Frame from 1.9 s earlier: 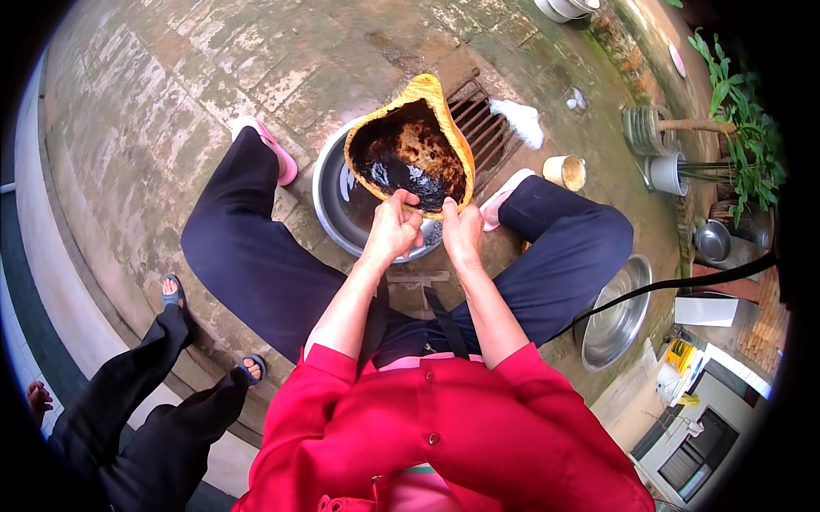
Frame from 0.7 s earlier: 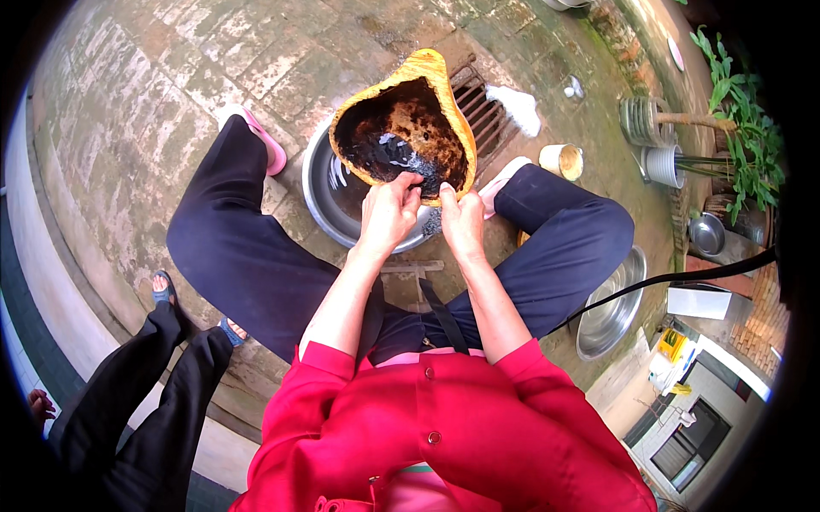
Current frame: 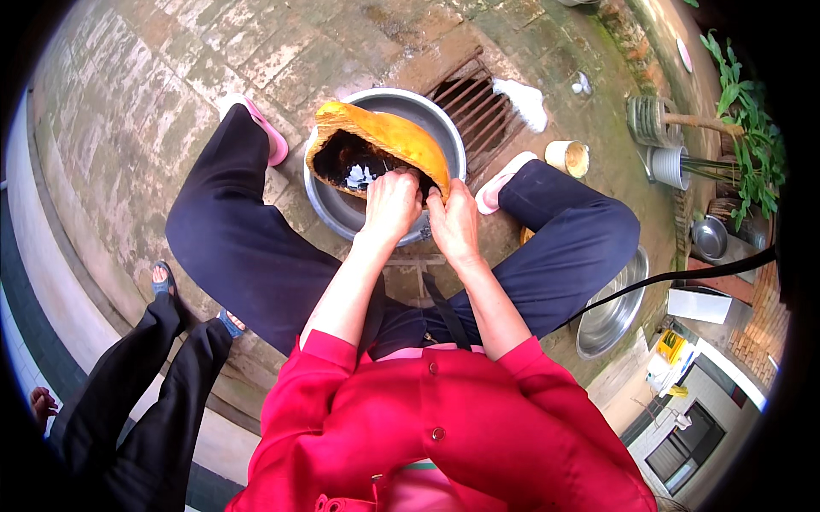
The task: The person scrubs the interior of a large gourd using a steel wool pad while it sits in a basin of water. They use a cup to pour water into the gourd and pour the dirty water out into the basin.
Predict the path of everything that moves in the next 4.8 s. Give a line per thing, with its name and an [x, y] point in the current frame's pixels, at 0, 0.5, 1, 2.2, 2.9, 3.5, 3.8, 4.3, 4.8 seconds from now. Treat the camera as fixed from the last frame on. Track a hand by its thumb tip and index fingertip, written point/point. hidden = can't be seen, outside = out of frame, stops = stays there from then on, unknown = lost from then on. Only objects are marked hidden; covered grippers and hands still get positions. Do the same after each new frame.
yellow half gourd shell: [377, 151] [375, 158] [416, 119] [396, 121] [408, 114] [433, 118] [423, 123] [398, 61] [505, 43]
steel wool pad: [425, 229] [425, 234] [449, 217] [446, 217] [440, 210] [447, 209] [458, 213] [444, 205] [432, 186]
left hand: [414, 189]/[413, 188] [408, 192]/[405, 187] [402, 160]/[411, 162] [430, 199]/[428, 167] [411, 155]/[416, 136] [359, 151]/[356, 151] [374, 144]/[376, 151] [366, 108]/[361, 97] [440, 53]/[442, 25]
right hand: [434, 191]/[444, 192] [432, 195]/[442, 198] [460, 176]/[461, 178] [457, 174]/[460, 172] [449, 172]/[447, 179] [455, 175]/[448, 185] [458, 177]/[448, 183] [443, 173]/[442, 174] [430, 177]/[430, 179]

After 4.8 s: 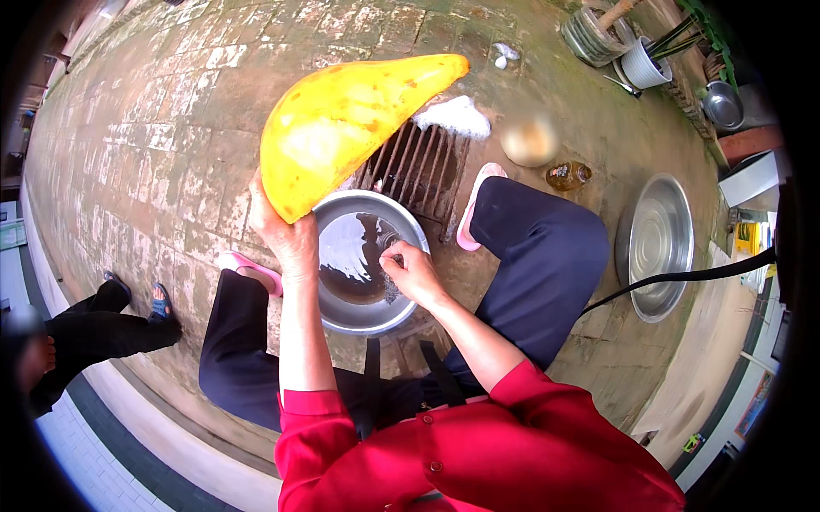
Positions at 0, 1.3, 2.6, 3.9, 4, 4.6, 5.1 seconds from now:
yellow half gourd shell: [340, 125] [318, 247] [365, 258] [394, 251] [396, 251] [407, 251] [387, 242]
steel wool pad: [389, 266] [385, 239] [376, 274] hidden hidden [411, 252] [403, 245]
left hand: [293, 185]/[276, 164] [325, 288]/[319, 284] [360, 297]/[359, 292] [379, 286]/[379, 284] [380, 285]/[379, 284] [387, 287]/[385, 285] [368, 278]/[368, 270]
right hand: [381, 261]/[386, 260] [392, 251]/[387, 240] [380, 280]/[379, 270] [412, 260]/[407, 253] [408, 249]/[406, 243] [413, 252]/[408, 247] [401, 233]/[399, 236]

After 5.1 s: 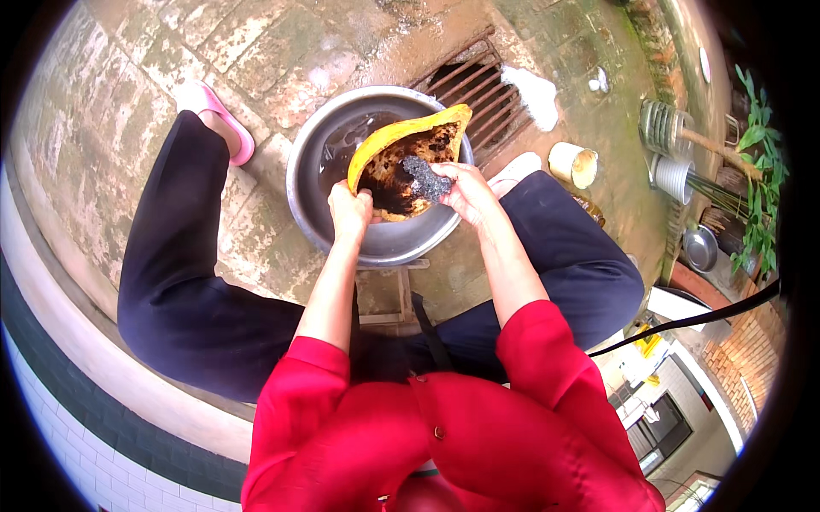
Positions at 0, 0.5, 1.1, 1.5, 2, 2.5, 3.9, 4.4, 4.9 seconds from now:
yellow half gourd shell: [405, 164] [400, 105] outside outside outside outside outside outside outside
steel wool pad: [427, 179] [502, 145] [542, 100] [511, 75] [484, 28] [428, 39] [395, 6] stops
left hand: [362, 191]/[363, 181] [331, 136]/[339, 126] outside/[401, 2] [375, 37]/[369, 19] [369, 57]/[370, 38] [371, 51]/[370, 34] [338, 23]/outside [331, 17]/outside [329, 16]/outside
right hand: [435, 166]/[427, 167] [496, 106]/[512, 126] [548, 69]/[542, 86] [521, 35]/[527, 68] [525, 33]/[540, 14] [559, 52]/[574, 18] [557, 70]/[552, 33] [534, 77]/[534, 48] [517, 78]/[534, 66]

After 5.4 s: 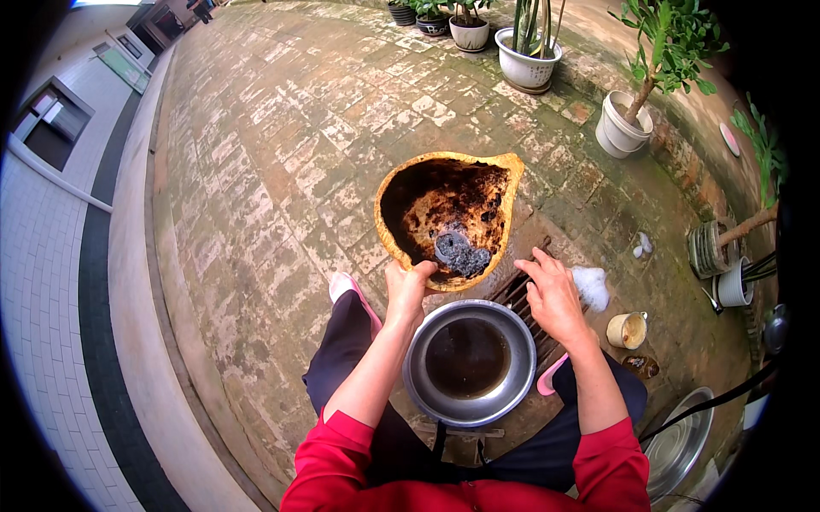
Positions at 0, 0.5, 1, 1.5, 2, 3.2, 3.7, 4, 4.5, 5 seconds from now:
yellow half gourd shell: [446, 219] [445, 219] [445, 219] [446, 217] [424, 216] [389, 219] [413, 226] [440, 226] [452, 225] [481, 240]
steel wool pad: [463, 255] [462, 254] [461, 253] [462, 253] [440, 248] [410, 252] [436, 268] [453, 267] [460, 278] [466, 280]
left hand: [432, 264]/[430, 247] [430, 264]/[430, 248] [432, 264]/[431, 248] [431, 263]/[428, 246] [416, 260]/[414, 244] [387, 266]/[389, 255] [402, 279]/[408, 264] [420, 276]/[421, 261] [428, 279]/[433, 261] [441, 296]/[446, 273]
right hand: [533, 287]/[529, 279] [520, 300]/[524, 284] [529, 297]/[509, 281] [521, 322]/[508, 303] [588, 466]/[615, 413] unknown

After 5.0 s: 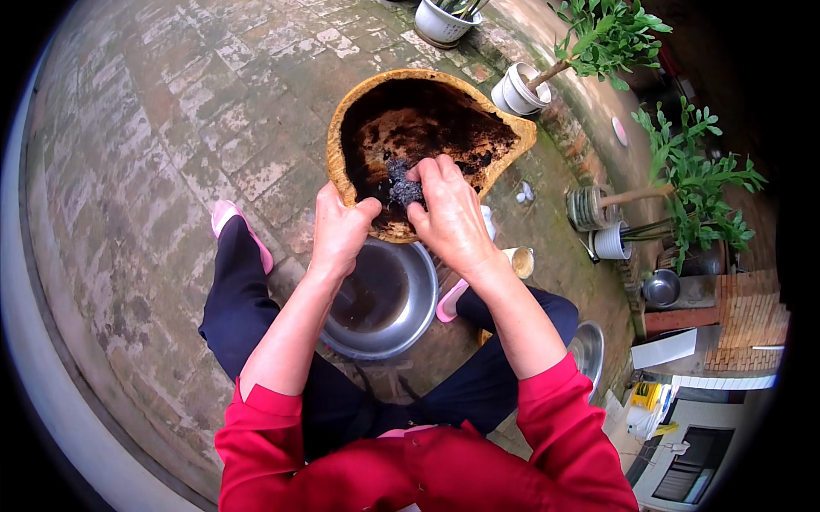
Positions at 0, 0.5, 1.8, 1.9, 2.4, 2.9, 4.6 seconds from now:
yellow half gourd shell: [420, 148] [395, 151] [415, 174] [420, 171] [413, 185] [402, 162] [415, 127]
steel wool pad: [405, 187] [365, 185] [390, 229] [419, 193] [384, 232] [484, 230] [470, 201]
left hand: [374, 205]/[376, 181] [361, 208]/[360, 188] [364, 209]/[366, 193] [368, 207]/[367, 191] [363, 216]/[367, 202] [361, 190]/[354, 178] [368, 120]/[359, 110]
right hand: [421, 202]/[421, 176] [374, 207]/[370, 191] [395, 230]/[396, 218] [430, 206]/[431, 187] [384, 242]/[386, 228] [493, 226]/[484, 216] [472, 210]/[472, 194]

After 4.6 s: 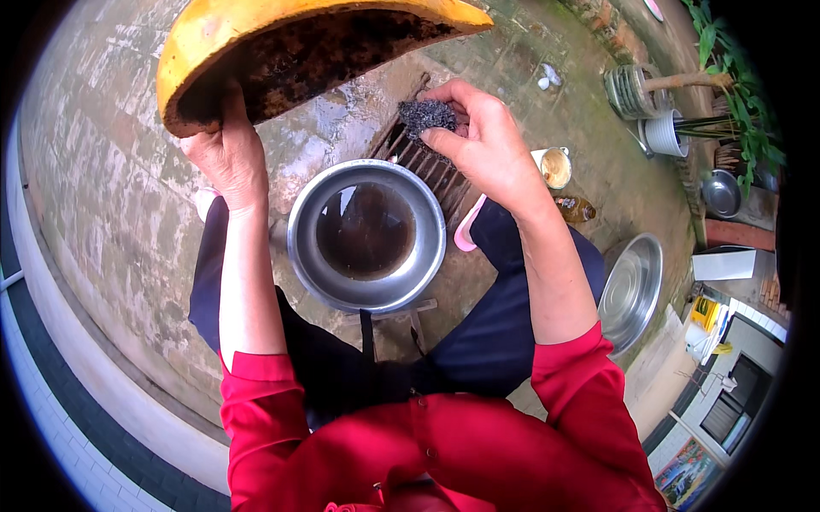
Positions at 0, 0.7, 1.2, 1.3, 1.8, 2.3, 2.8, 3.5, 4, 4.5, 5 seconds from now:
yellow half gourd shell: [307, 51] [321, 104] [266, 102] [236, 98] [201, 100] [194, 96] [211, 81] [204, 94] [188, 104] [185, 117] [194, 112]
steel wool pad: [427, 119] [363, 155] [326, 180] [313, 167] [285, 158] [280, 152] [295, 152] [279, 163] [262, 168] [256, 172] [272, 173]
deep steel basin: [366, 236] [366, 236] [366, 236] [369, 233] [363, 228] [367, 220] [462, 162] [468, 128] [456, 124] [429, 127] [378, 168]
left hand: [232, 82]/[221, 75] [322, 145]/[339, 133] [281, 149]/[295, 137] [261, 146]/[275, 135] [232, 145]/[245, 133] [227, 142]/[236, 129] [240, 131]/[249, 117] [221, 135]/[229, 118] [205, 140]/[213, 125] [201, 144]/[211, 127] [217, 152]/[224, 133]
right hand: [430, 133]/[430, 107] [368, 165]/[364, 147] [423, 248]/[435, 238] [422, 269]/[432, 264] [407, 268]/[408, 263] [411, 265]/[410, 262] [513, 205]/[511, 202] [523, 102]/[531, 95] [502, 80]/[515, 42] [514, 119]/[519, 112] [439, 196]/[445, 192]

